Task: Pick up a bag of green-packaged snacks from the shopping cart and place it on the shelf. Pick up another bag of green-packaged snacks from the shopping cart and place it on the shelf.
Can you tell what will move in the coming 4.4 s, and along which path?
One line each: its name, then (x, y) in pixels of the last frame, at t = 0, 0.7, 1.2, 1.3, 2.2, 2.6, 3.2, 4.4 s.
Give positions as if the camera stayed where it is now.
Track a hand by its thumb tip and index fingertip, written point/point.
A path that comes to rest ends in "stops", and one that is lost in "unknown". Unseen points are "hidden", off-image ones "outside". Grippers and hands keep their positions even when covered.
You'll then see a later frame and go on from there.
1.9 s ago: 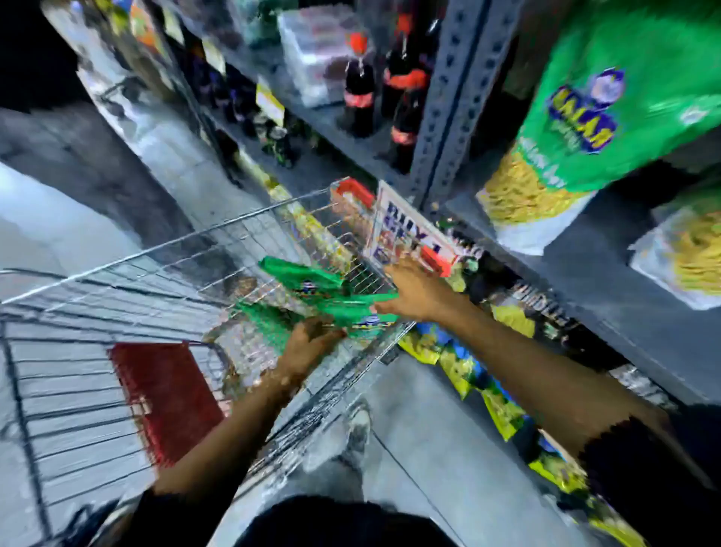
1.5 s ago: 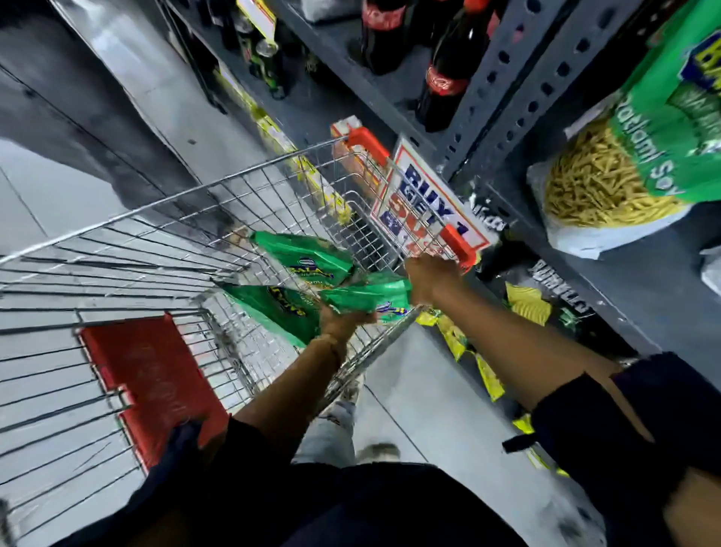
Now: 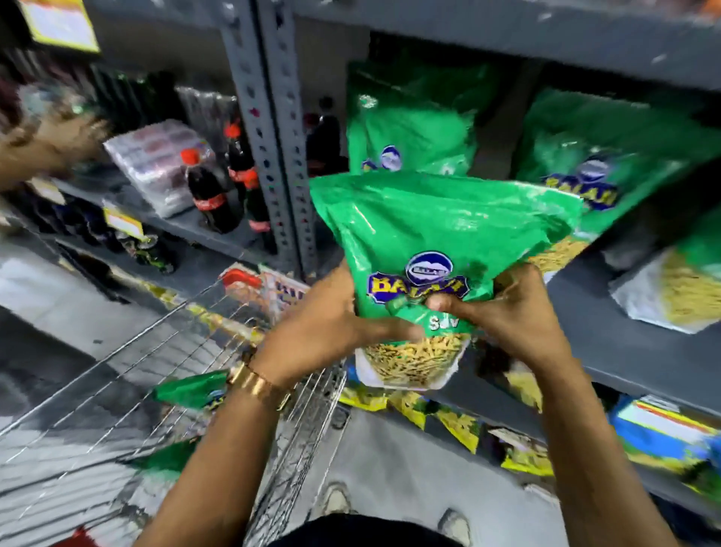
green Balaji Ratlami Sev bag: (421, 274) (570, 254) (578, 247) stops
green Balaji Ratlami Sev bag: (197, 390) (197, 390) (197, 390) (197, 390) (217, 395) (226, 384) (234, 313) outside
left hand: (421, 329)/(414, 273) (546, 297)/(523, 233) (533, 288)/(483, 221) (495, 289)/(453, 235) unknown
right hand: (429, 294)/(464, 305) (569, 262)/(599, 252) (589, 266)/(687, 270) (567, 287)/(676, 287) (253, 410)/(260, 399) (244, 404)/(256, 379) (256, 343)/(260, 312) outside

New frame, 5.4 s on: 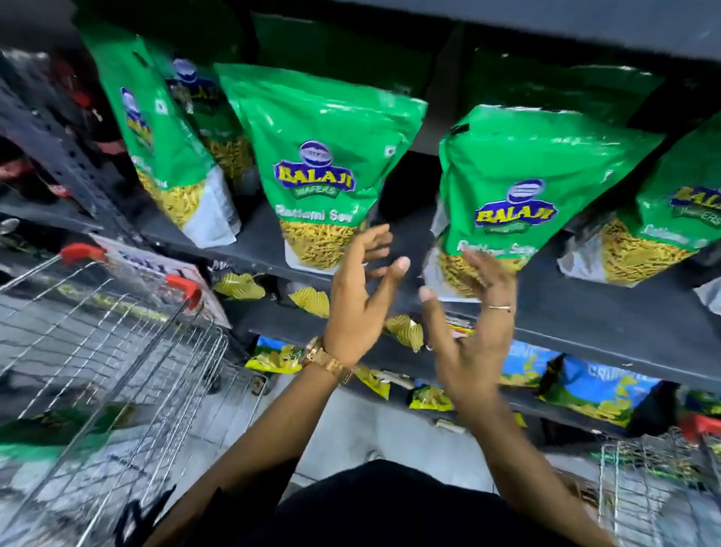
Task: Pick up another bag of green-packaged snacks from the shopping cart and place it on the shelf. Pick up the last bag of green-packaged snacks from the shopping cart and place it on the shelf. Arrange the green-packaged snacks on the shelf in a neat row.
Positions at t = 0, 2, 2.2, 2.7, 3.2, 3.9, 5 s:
green Balaji Ratlami Sev bag: (62, 433) (41, 418) (1, 382) (13, 239) (292, 228) outside outside
left hand: (401, 259)/(387, 227) (55, 434)/(44, 438) outside (24, 339)/outside (240, 337)/(246, 257) (662, 359)/(639, 277) outside
right hand: (431, 286)/(465, 250) (81, 397)/(68, 398) (52, 386)/(39, 372) (55, 299)/(59, 278) (286, 311)/(290, 291) (693, 342)/(716, 315) outside

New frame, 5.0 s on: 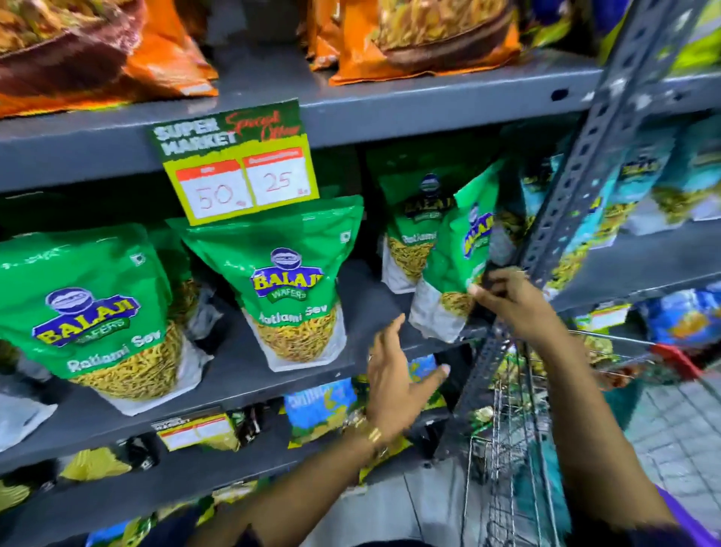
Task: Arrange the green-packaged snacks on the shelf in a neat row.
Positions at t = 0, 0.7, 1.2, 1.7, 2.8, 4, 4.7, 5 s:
green Balaji Ratlami Sev bag: (19, 415) (19, 415) (19, 415) (19, 415) (19, 415) (133, 309) stops
green Balaji Ratlami Sev bag: (286, 282) (286, 282) (286, 282) (286, 282) (305, 276) (350, 293) hidden hidden
green Balaji Ratlami Sev bag: (461, 250) (451, 237) (454, 237) (452, 239) (452, 239) hidden hidden hidden
left hand: (447, 367)/(403, 317) (442, 318)/(419, 280) (443, 317)/(399, 275) (293, 349)/(232, 325) (255, 320)/(260, 300) (81, 338)/(117, 324) outside outside
right hand: (467, 290)/(478, 298) (432, 290)/(455, 265) (434, 285)/(463, 265) (314, 337)/(355, 291) (315, 312)/(357, 279) (139, 335)/(156, 312) outside/(39, 368) outside/(18, 338)

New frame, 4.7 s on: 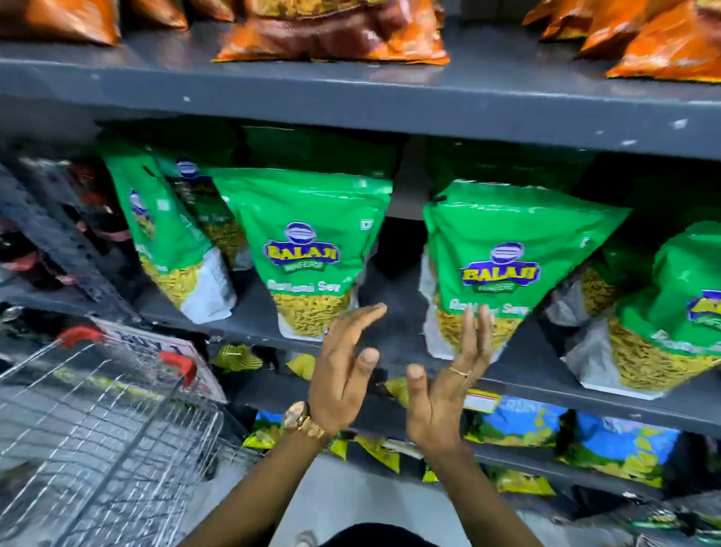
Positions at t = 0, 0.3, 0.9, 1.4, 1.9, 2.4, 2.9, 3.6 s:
left hand: (366, 337)/(378, 300) (251, 277)/(251, 260) (258, 253)/(296, 253) (194, 299)/(202, 279) (134, 238)/(152, 229) (120, 225)/(176, 230) (118, 215)/(178, 222) (123, 212)/(187, 226)
right hand: (417, 353)/(466, 305) (324, 289)/(384, 262) (310, 276)/(322, 256) (287, 347)/(347, 312) (146, 260)/(223, 252) (160, 250)/(191, 227) (164, 255)/(184, 235) (165, 257)/(185, 240)

